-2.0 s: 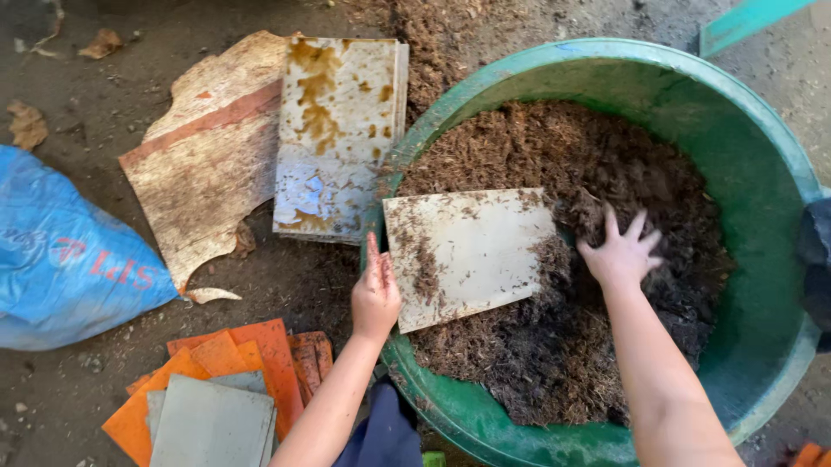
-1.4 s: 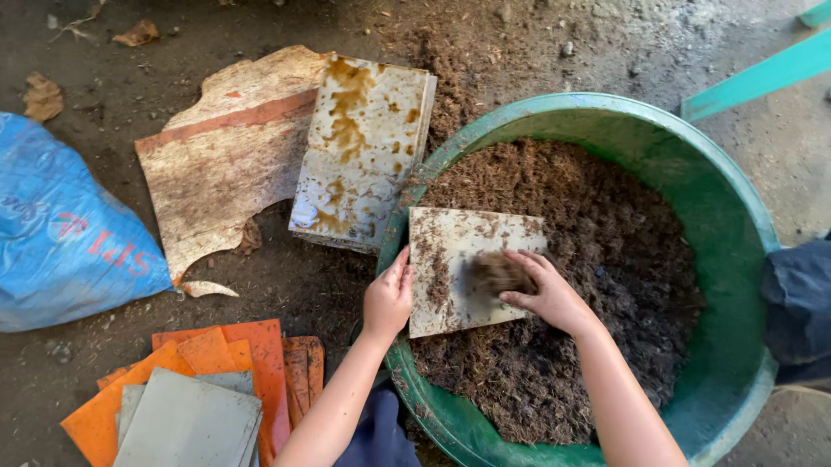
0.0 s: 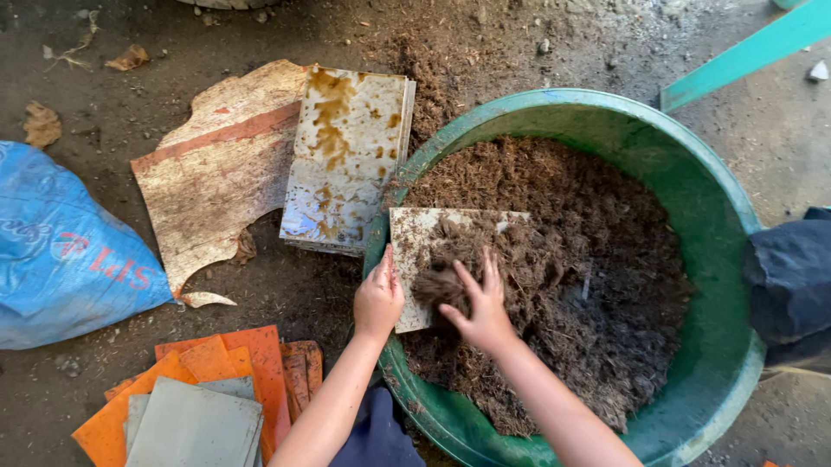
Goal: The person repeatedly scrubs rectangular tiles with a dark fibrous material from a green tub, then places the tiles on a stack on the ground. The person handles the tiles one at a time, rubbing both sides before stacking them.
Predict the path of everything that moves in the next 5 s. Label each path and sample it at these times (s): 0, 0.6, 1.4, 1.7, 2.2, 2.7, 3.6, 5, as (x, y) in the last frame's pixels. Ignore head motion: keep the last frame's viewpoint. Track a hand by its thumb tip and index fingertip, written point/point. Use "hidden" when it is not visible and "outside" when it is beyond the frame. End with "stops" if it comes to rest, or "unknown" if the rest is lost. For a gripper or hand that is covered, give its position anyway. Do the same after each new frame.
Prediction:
plain grey-white tile: (457, 267) (456, 257) (452, 260) (459, 261) (458, 262) (451, 263) stops
clump of dark brown fibre: (449, 276) (450, 185) (415, 213) (508, 279) (456, 206) (437, 228) (548, 254) (444, 206)
left hand: (395, 276)/(388, 246) (393, 280)/(383, 245) (392, 278)/(370, 246) (391, 279)/(370, 246) (394, 273)/(369, 242) (378, 272)/(375, 247) (366, 267)/(359, 241) (367, 268)/(366, 243)
right hand: (441, 306)/(459, 258) (439, 217)/(435, 194) (411, 245)/(399, 218) (484, 303)/(476, 282) (443, 221)/(449, 191) (422, 239)/(436, 216) (518, 272)/(550, 241) (429, 234)/(435, 205)

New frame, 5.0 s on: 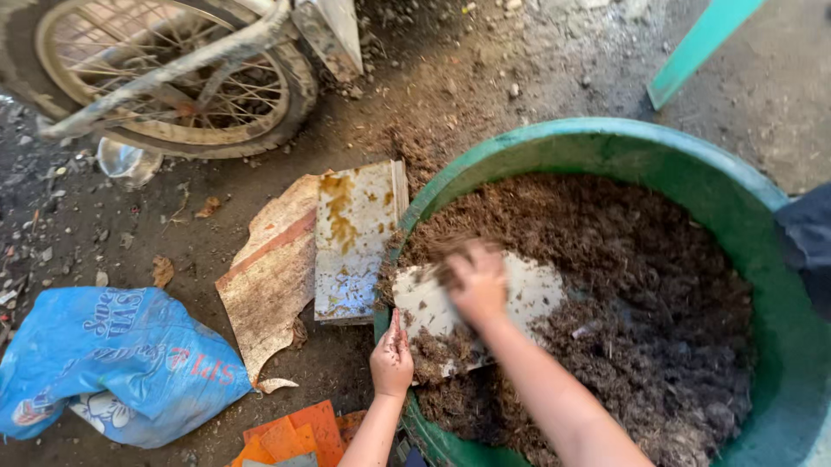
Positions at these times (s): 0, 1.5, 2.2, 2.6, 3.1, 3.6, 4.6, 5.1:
plain grey-white tile: (475, 311) (448, 309) (472, 258) (372, 276) (373, 277) (204, 403) outside outside
left hand: (402, 333)/(396, 310) (392, 325)/(390, 315) (439, 228)/(425, 217) (298, 266)/(288, 242) (280, 274)/(278, 257) outside (301, 342)/(276, 335) (314, 301)/(317, 302)
right hand: (453, 288)/(453, 261) (566, 303)/(568, 269) (612, 275)/(612, 238) (632, 265)/(635, 223) (626, 269)/(629, 228) (616, 249)/(619, 211) (507, 383)/(511, 324) (513, 405)/(512, 364)

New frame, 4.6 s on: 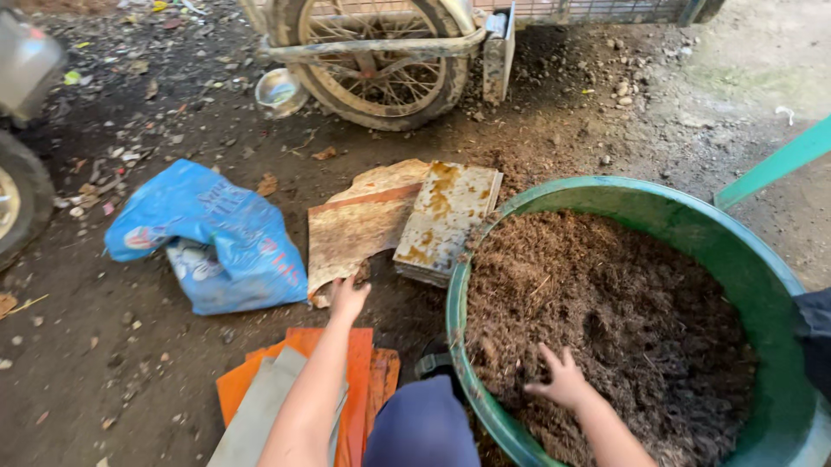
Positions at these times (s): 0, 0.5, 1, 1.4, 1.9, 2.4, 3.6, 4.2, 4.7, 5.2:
white tile with brown stains: (447, 218) (447, 218) (447, 218) (447, 218) (441, 211) (469, 192) (491, 271) (504, 303) (496, 302) (504, 307)
clump of dark brown fibre: hidden hidden hidden hidden hidden hidden (564, 355) (495, 295) (572, 293) (518, 271)
left hand: (371, 281)/(351, 269) (385, 260)/(384, 263) (388, 262)/(383, 269) (386, 257)/(385, 266) (374, 252)/(370, 251) (338, 226)/(333, 227) (409, 253)/(408, 250) (423, 277)/(417, 257) stops
right hand: (524, 386)/(541, 343) (513, 417)/(522, 385) (512, 423)/(518, 396) (510, 425)/(519, 392) (497, 418)/(518, 383) (499, 392)/(490, 349) (544, 385)/(561, 355) (465, 308)/(493, 281) (549, 296)/(556, 282) (508, 290)/(505, 276)

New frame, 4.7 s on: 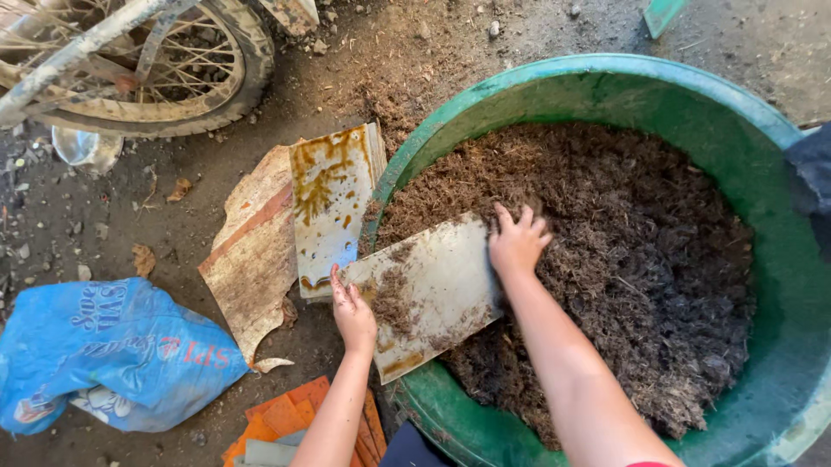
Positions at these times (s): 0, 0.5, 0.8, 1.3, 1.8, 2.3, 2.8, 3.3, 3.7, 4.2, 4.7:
white tile with brown stains: (422, 294) (432, 296) (431, 295) (433, 295) (441, 295) (457, 287) stops
clump of dark brown fibre: (514, 211) (443, 221) (503, 243) (513, 276) (554, 220) (598, 237) (492, 247) (573, 231) (641, 217) (432, 256) (426, 286)
left hand: (351, 284)/(334, 263) (350, 289)/(332, 267) (352, 287)/(335, 266) (348, 288)/(332, 266) (350, 288)/(332, 266) (360, 287)/(342, 265) (361, 287)/(342, 263) (362, 287)/(343, 263) (362, 284)/(346, 261) (355, 285)/(349, 263) (356, 285)/(358, 261)
right hand: (491, 228)/(493, 206) (443, 249)/(432, 235) (490, 265)/(491, 251) (491, 294)/(489, 279) (547, 248)/(525, 231) (580, 237)/(583, 223) (477, 262)/(479, 232) (631, 225)/(665, 184) (609, 227)/(634, 201) (418, 265)/(428, 229) (424, 297)/(411, 290)

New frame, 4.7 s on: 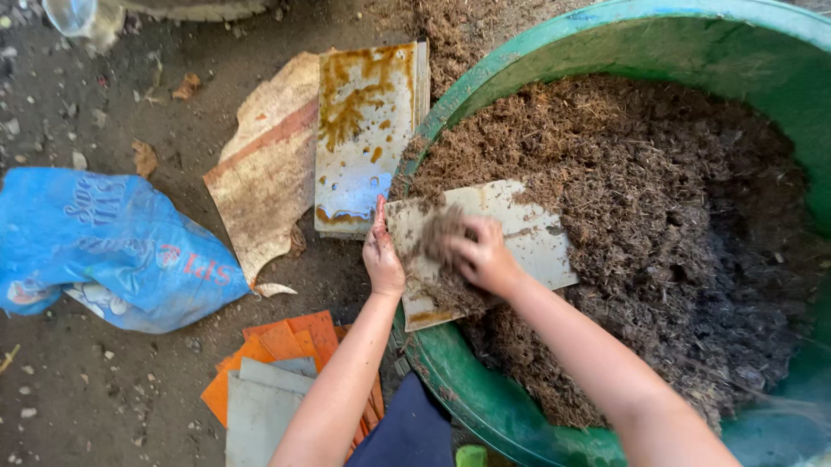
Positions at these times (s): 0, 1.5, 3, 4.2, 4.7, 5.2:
white tile with brown stains: (478, 252) (475, 263) (471, 260) (472, 257) (461, 243) (457, 233)
clump of dark brown fibre: (449, 239) (414, 282) (472, 264) hidden hidden hidden
left hand: (377, 225)/(380, 199) (379, 226)/(376, 218) (381, 219)/(374, 208) (396, 226)/(385, 208) (556, 261)/(568, 254) (550, 239)/(561, 220)
right hand: (445, 250)/(433, 241) (436, 282)/(407, 283) (453, 276)/(458, 253) (565, 214)/(566, 194) (647, 224)/(656, 200) (621, 251)/(644, 199)

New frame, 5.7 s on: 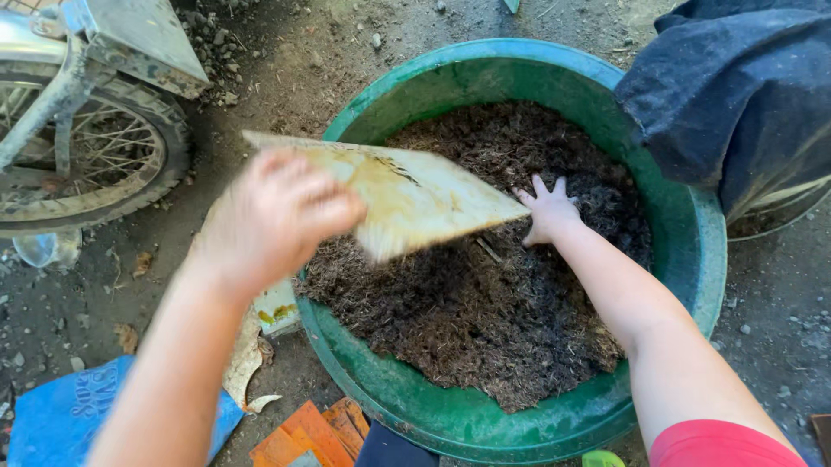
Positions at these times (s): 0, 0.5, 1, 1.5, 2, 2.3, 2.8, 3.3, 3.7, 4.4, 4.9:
white tile with brown stains: (390, 195) (421, 292) (414, 301) (423, 292) (431, 289) (438, 287) (446, 286) (442, 285) stops
clump of dark brown fibre: hidden (557, 195) (398, 278) (469, 195) (459, 262) (446, 230) (417, 243) (404, 313) (362, 289) (442, 316) (418, 349)
left hand: (330, 218)/(351, 212) (326, 329)/(330, 306) (345, 327)/(348, 304) (361, 319)/(354, 300) (362, 319)/(359, 305) (361, 320)/(372, 306) (364, 319)/(375, 305) (367, 320)/(382, 307) (365, 324)/(378, 307) (360, 325)/(375, 309) (352, 317)/(371, 303)
right hand: (526, 247)/(514, 188) (542, 235)/(536, 190) (397, 300)/(396, 241) (443, 218)/(445, 200) (451, 277)/(456, 267) (437, 245)/(441, 232) (404, 268)/(403, 256) (406, 322)/(397, 307) (362, 308)/(359, 295) (451, 350)/(438, 339) (433, 382)/(423, 368)

